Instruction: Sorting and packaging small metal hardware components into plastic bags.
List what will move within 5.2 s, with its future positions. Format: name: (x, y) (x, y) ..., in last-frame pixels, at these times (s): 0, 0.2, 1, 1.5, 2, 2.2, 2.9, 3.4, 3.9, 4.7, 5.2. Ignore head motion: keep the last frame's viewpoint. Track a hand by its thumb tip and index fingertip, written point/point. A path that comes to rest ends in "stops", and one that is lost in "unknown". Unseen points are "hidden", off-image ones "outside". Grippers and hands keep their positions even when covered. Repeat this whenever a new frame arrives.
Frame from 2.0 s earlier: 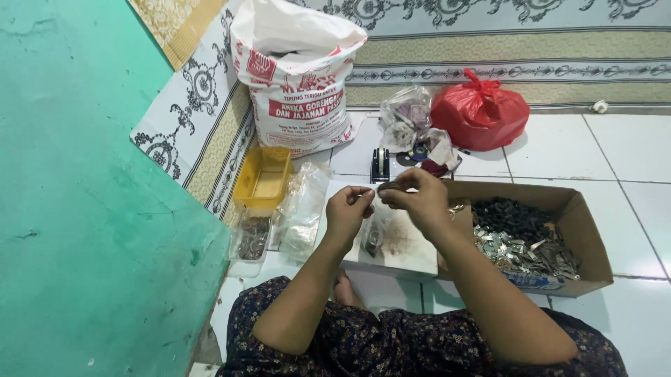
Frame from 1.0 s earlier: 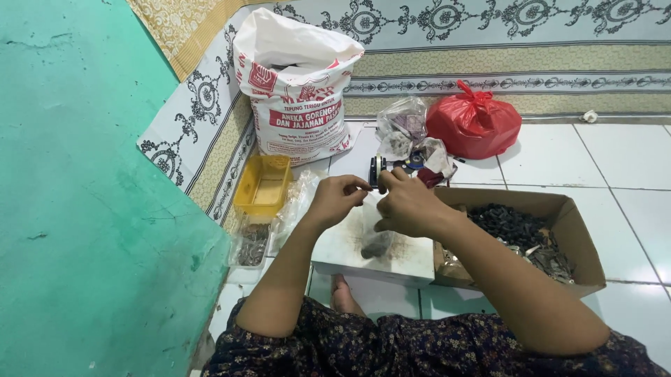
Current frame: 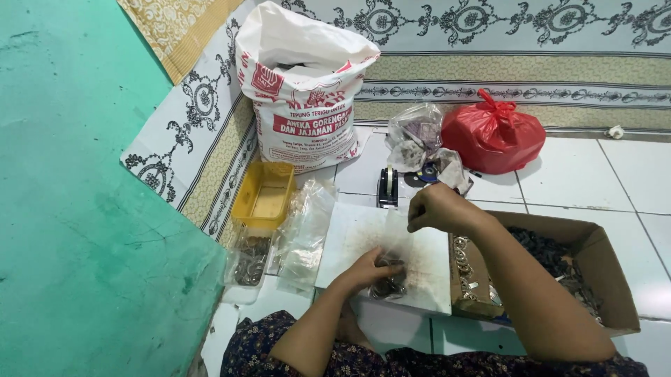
left hand: (405, 271)/(397, 259) (408, 271)/(401, 266) (393, 237)/(404, 260) (386, 229)/(391, 246) (379, 228)/(380, 219) (376, 232)/(384, 225) (403, 242)/(393, 223) (399, 244)/(390, 226) (380, 240)/(369, 226) (366, 244)/(377, 245) (382, 246)/(377, 240)
right hand: (411, 234)/(414, 223) (398, 238)/(409, 223) (395, 199)/(399, 204) (409, 191)/(416, 191) (401, 227)/(400, 216) (412, 229)/(404, 218) (394, 238)/(397, 221) (396, 239)/(395, 224) (391, 243)/(399, 227) (409, 251)/(401, 244) (406, 242)/(401, 246)

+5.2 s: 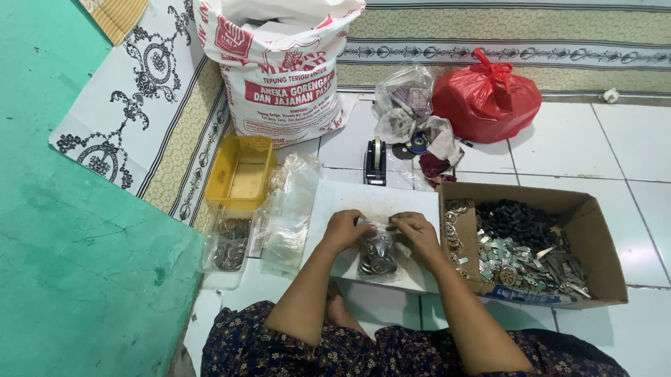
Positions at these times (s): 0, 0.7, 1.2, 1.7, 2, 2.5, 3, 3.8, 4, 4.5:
right hand: (395, 225)/(389, 228) (385, 228)/(391, 218) (364, 258)/(385, 244) (359, 265)/(376, 232) (395, 182)/(397, 180) (382, 175)/(391, 176) (383, 183)/(390, 183) (403, 180)/(409, 180) (386, 184)/(391, 186) (377, 234)/(381, 236)

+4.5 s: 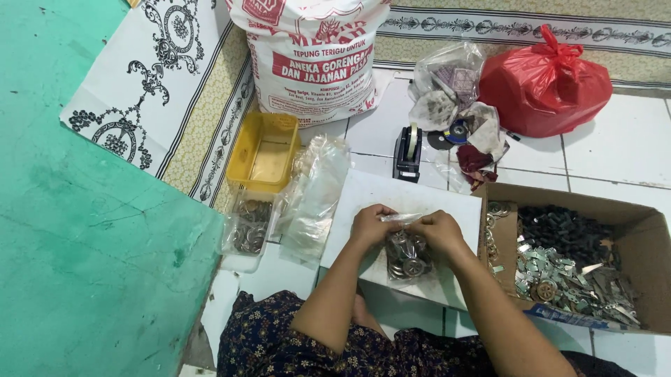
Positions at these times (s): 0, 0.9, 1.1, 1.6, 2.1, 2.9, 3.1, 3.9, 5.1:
clear plastic bag of metal discs: (407, 252) (410, 251) (409, 250) (427, 228) (409, 238) (399, 238) (399, 240) (403, 240) (323, 217)
left hand: (400, 226)/(394, 218) (406, 224)/(399, 218) (402, 225)/(399, 217) (409, 217)/(410, 207) (398, 251)/(392, 232) (393, 230)/(373, 222) (395, 234)/(372, 226) (391, 230)/(369, 213) (301, 207)/(294, 199)
right hand: (408, 233)/(410, 236) (413, 227)/(428, 208) (415, 226)/(437, 216) (433, 251)/(442, 227) (431, 239)/(441, 238) (401, 260)/(409, 231) (396, 260)/(414, 229) (423, 234)/(438, 218) (336, 229)/(330, 211)

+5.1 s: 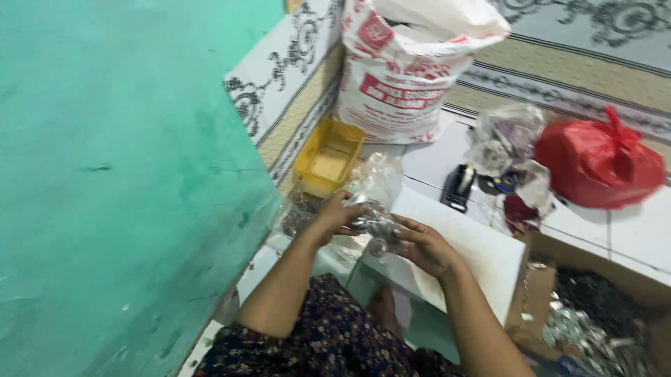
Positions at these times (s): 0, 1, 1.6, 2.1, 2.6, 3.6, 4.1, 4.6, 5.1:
clear plastic bag of metal discs: (375, 222) (285, 201) (293, 210) (288, 221) stops
bunch of round silver metal discs: hidden hidden hidden hidden hidden (552, 325) (551, 305) (480, 277) (461, 265)
left hand: (363, 206)/(354, 198) (272, 214)/(273, 205) (286, 229)/(283, 217) (376, 221)/(374, 199) (537, 310)/(532, 301) (525, 311)/(521, 311) (526, 300)/(516, 289) (456, 272)/(457, 259) (435, 255)/(436, 244)
right hand: (395, 233)/(389, 217) (291, 213)/(286, 208) (297, 231)/(295, 227) (392, 231)/(391, 214) (545, 304)/(545, 292) (530, 330)/(522, 317) (534, 308)/(538, 303) (469, 281)/(472, 270) (482, 277)/(489, 262)

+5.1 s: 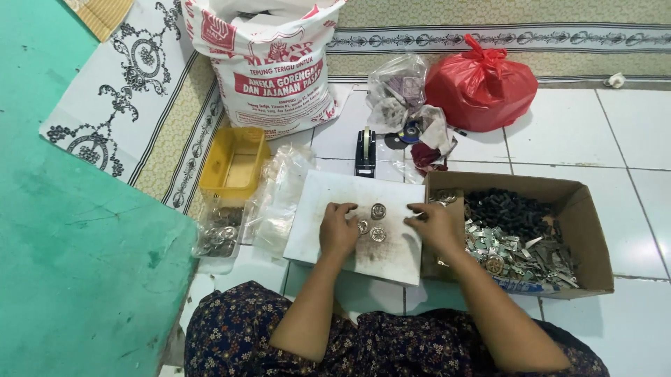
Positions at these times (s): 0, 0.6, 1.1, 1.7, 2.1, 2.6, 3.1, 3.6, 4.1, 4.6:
bunch of round silver metal discs: hidden hidden (450, 201) (453, 207) (408, 218) (371, 224) (370, 228) stops
left hand: (355, 220)/(354, 210) (443, 219)/(445, 222) (440, 214)/(439, 217) (449, 212)/(450, 204) (406, 221)/(401, 212) (366, 223)/(361, 211) (394, 207)/(393, 197) (446, 209)/(446, 207) (447, 211)/(448, 199) (440, 225)/(444, 214)
right hand: (405, 224)/(409, 208) (456, 225)/(448, 212) (447, 221)/(445, 221) (458, 211)/(460, 205) (414, 226)/(422, 220) (378, 235)/(383, 226) (435, 203)/(440, 188) (465, 207)/(468, 196) (456, 199)/(461, 187) (453, 212)/(452, 198)

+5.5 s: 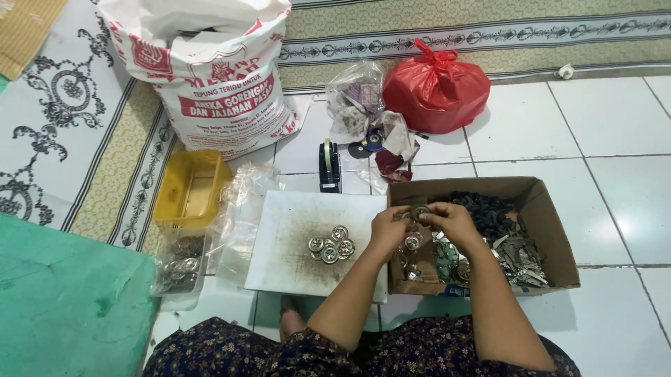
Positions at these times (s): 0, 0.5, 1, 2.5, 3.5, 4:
bunch of round silver metal discs: (414, 215) (398, 223) (338, 235) (317, 250) (317, 250) hidden
bunch of round silver metal discs: hidden hidden hidden hidden (409, 219) (345, 233)
left hand: (407, 222)/(409, 210) (395, 230)/(386, 217) (334, 241)/(327, 229) (415, 228)/(413, 225) (397, 222)/(389, 210) (340, 238)/(336, 228)
right hand: (424, 219)/(422, 214) (413, 229)/(412, 211) (352, 232)/(352, 228) (428, 247)/(426, 232) (422, 225)/(424, 212) (355, 236)/(359, 226)

